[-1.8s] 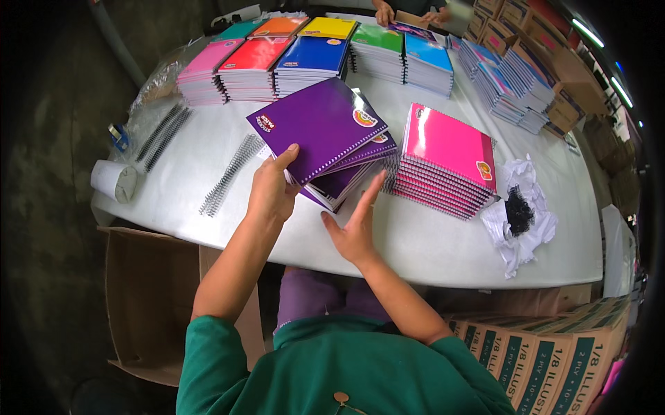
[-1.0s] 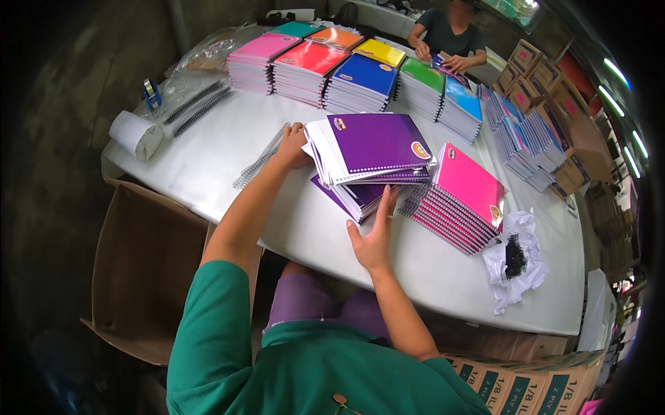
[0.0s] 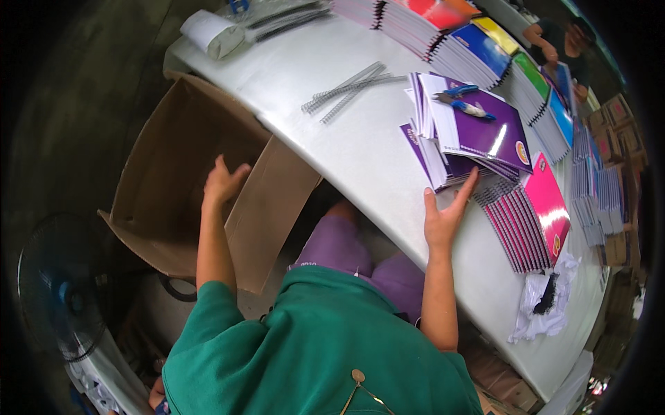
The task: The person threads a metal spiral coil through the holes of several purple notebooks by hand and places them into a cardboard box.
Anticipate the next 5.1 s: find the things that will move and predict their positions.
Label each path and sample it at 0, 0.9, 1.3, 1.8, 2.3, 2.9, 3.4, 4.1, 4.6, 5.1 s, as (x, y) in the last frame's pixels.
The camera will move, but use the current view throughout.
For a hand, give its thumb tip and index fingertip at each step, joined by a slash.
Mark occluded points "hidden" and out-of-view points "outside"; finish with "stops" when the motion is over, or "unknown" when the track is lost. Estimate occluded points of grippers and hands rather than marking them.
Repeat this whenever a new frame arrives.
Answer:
open cardboard box: (203, 182) (238, 219) (247, 232) (249, 229) (247, 222) (245, 228) (199, 247) (340, 19) hidden hidden
left hand: (244, 168)/(226, 156) (288, 205)/(282, 200) (296, 214)/(290, 210) (303, 218)/(298, 214) (312, 227)/(309, 221) (317, 218)/(308, 207) (156, 234)/(151, 220) unknown
right hand: (430, 191)/(477, 170) (403, 226)/(449, 206) (402, 220)/(440, 195) (401, 220)/(433, 196) (400, 219)/(429, 193) (393, 216)/(414, 189) (354, 246)/(364, 207) (276, 274)/(253, 213) unknown

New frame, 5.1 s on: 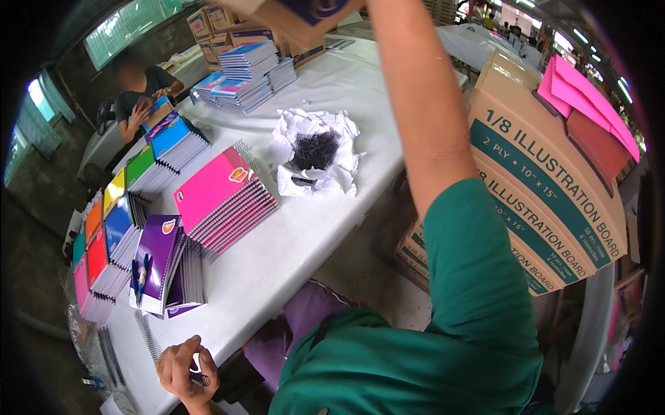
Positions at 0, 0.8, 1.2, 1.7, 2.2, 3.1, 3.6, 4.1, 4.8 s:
purple notebook: (156, 259) (156, 259) (156, 259) (156, 259) (156, 259) (156, 259) (144, 250) (124, 252) (216, 293)
blue-handled pliers: (140, 278) (140, 278) (140, 278) (140, 278) (140, 278) (140, 278) (140, 278) (106, 265) (118, 269)
open cardboard box: (296, 16) (409, 55) (402, 62) (406, 63) (392, 67) (335, 106) stops
metal spiral coil: (197, 378) (251, 357) (259, 355) (259, 355) (251, 341) (173, 355) hidden hidden hidden
stack of purple notebooks: (182, 275) (182, 275) (182, 275) (182, 275) (182, 275) (182, 275) (168, 273) (162, 280) (162, 280)
left hand: (198, 349)/(191, 339) (260, 341)/(256, 334) (266, 338)/(262, 332) (269, 346)/(258, 336) (247, 342)/(246, 335) (180, 293)/(159, 281) (154, 284)/(144, 271) (114, 296)/(110, 284) (203, 318)/(197, 311)

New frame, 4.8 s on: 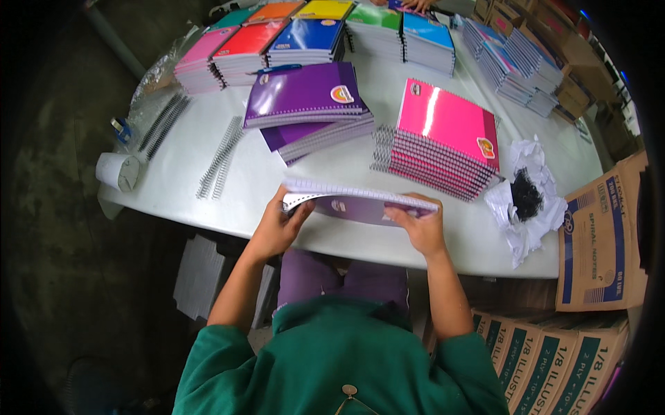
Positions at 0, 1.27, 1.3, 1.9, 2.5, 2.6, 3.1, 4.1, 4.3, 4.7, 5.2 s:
purple notebook: (359, 204) (363, 204) (364, 204) (361, 206) (386, 188) (397, 188) (395, 189) (385, 206) (374, 210) stops
metal spiral coil: hidden (280, 171) (272, 173) (281, 181) (282, 198) (296, 186) (321, 176) (289, 183) (275, 201) (251, 226) (265, 193)
left hand: (312, 204)/(311, 189) (285, 174)/(286, 163) (288, 175)/(289, 159) (286, 181)/(292, 171) (248, 144)/(235, 121) (281, 200)/(286, 164) (319, 181)/(319, 175) (312, 166)/(316, 165) (308, 193)/(317, 178) (301, 191)/(313, 186) (305, 210)/(292, 150)
right hand: (386, 210)/(387, 203) (399, 212)/(394, 194) (399, 213)/(395, 195) (394, 219)/(388, 203) (418, 202)/(418, 183) (426, 202)/(428, 182) (426, 204)/(429, 185) (422, 219)/(419, 200) (410, 224)/(406, 205) stops

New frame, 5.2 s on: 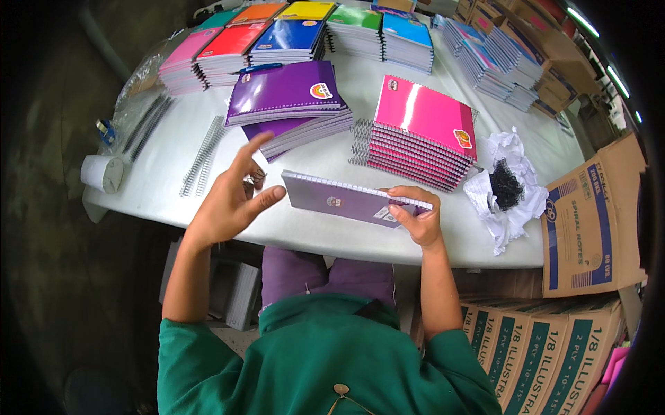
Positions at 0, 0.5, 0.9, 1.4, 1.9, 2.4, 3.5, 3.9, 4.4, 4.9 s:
purple notebook: (351, 199) (355, 189) (353, 188) (348, 194) (348, 195) (347, 199) (342, 202) (335, 208) (331, 213) (341, 199)
metal spiral coil: (245, 187) (244, 180) (276, 161) (246, 195) (264, 161) (218, 203) (275, 169) (256, 172) (236, 172) (266, 169)
left hand: (284, 202)/(271, 144) (258, 164)/(258, 174) (278, 162)/(272, 166) (277, 149)/(271, 161) (278, 155)/(284, 154) (276, 171)/(285, 173) (282, 172)/(279, 159) (304, 207)/(284, 154) (293, 233)/(250, 176) (266, 163)/(265, 165)
right hand: (391, 209)/(387, 193) (388, 200)/(385, 181) (386, 198)/(385, 180) (385, 203)/(379, 188) (382, 206)/(377, 191) (381, 211)/(377, 193) (377, 214)/(367, 196) (370, 218)/(359, 200) (364, 223)/(356, 205) (372, 207)/(367, 191)

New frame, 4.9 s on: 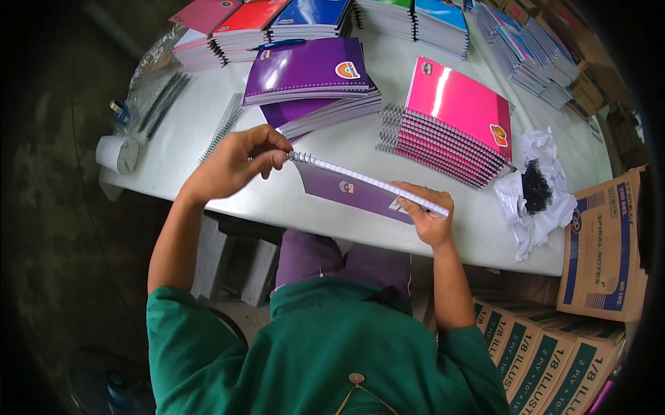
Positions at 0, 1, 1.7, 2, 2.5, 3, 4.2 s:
purple notebook: (366, 190) (362, 200) (335, 219) (339, 216) (358, 205) (336, 208) (338, 186)
metal spiral coil: (286, 156) (275, 137) (250, 176) (253, 171) (264, 141) (275, 164) (322, 171)
left hand: (285, 150)/(285, 151) (320, 233)/(315, 172) (316, 234)/(265, 193) (322, 241)/(298, 203) (360, 185)/(335, 153) (329, 268)/(325, 213) (365, 288)/(368, 232)
right hand: (398, 201)/(394, 184) (389, 216)/(384, 197) (369, 235)/(367, 216) (367, 231)/(366, 212) (370, 216)/(367, 194) (367, 227)/(360, 207) (356, 229)/(360, 196)

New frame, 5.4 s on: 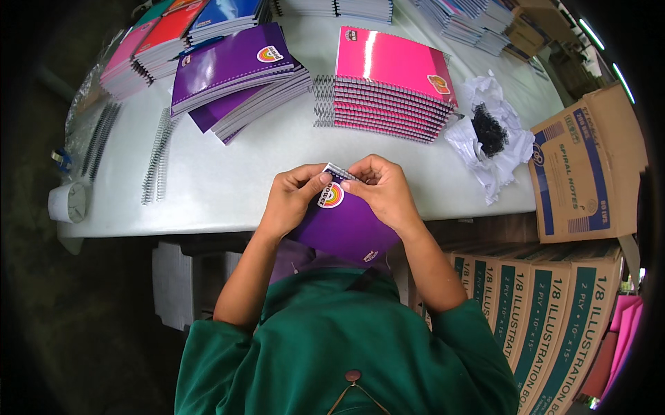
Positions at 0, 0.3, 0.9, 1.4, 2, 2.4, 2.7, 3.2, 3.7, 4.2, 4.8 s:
purple notebook: (343, 218) (343, 222) (341, 233) (339, 225) (338, 228) (339, 229) (362, 221) (405, 61) (395, 62) stops
metal spiral coil: (348, 176) (349, 185) (353, 206) (356, 201) (353, 206) (357, 210) (385, 204) (410, 37) (399, 35) stops
purple notebook: (231, 64) (231, 64) (231, 64) (231, 64) (231, 64) (231, 64) (231, 64) (231, 64) (231, 64) (243, 50) (357, 158)
left hand: (328, 176)/(335, 174) (331, 184)/(335, 179) (331, 198)/(335, 191) (326, 200)/(330, 190) (323, 200)/(328, 191) (324, 205)/(329, 198) (353, 203)/(350, 185) (353, 41)/(342, 33) (316, 65)/(300, 32) (217, 72)/(228, 48) (164, 84)/(168, 70)
right hand: (344, 185)/(347, 177) (344, 195)/(347, 185) (333, 211)/(334, 209) (333, 203)/(338, 193) (335, 206)/(337, 198) (335, 210)/(341, 201) (367, 204)/(374, 191) (474, 85)/(460, 73) (452, 90)/(467, 86) (362, 105)/(384, 56) (402, 162)/(400, 151)

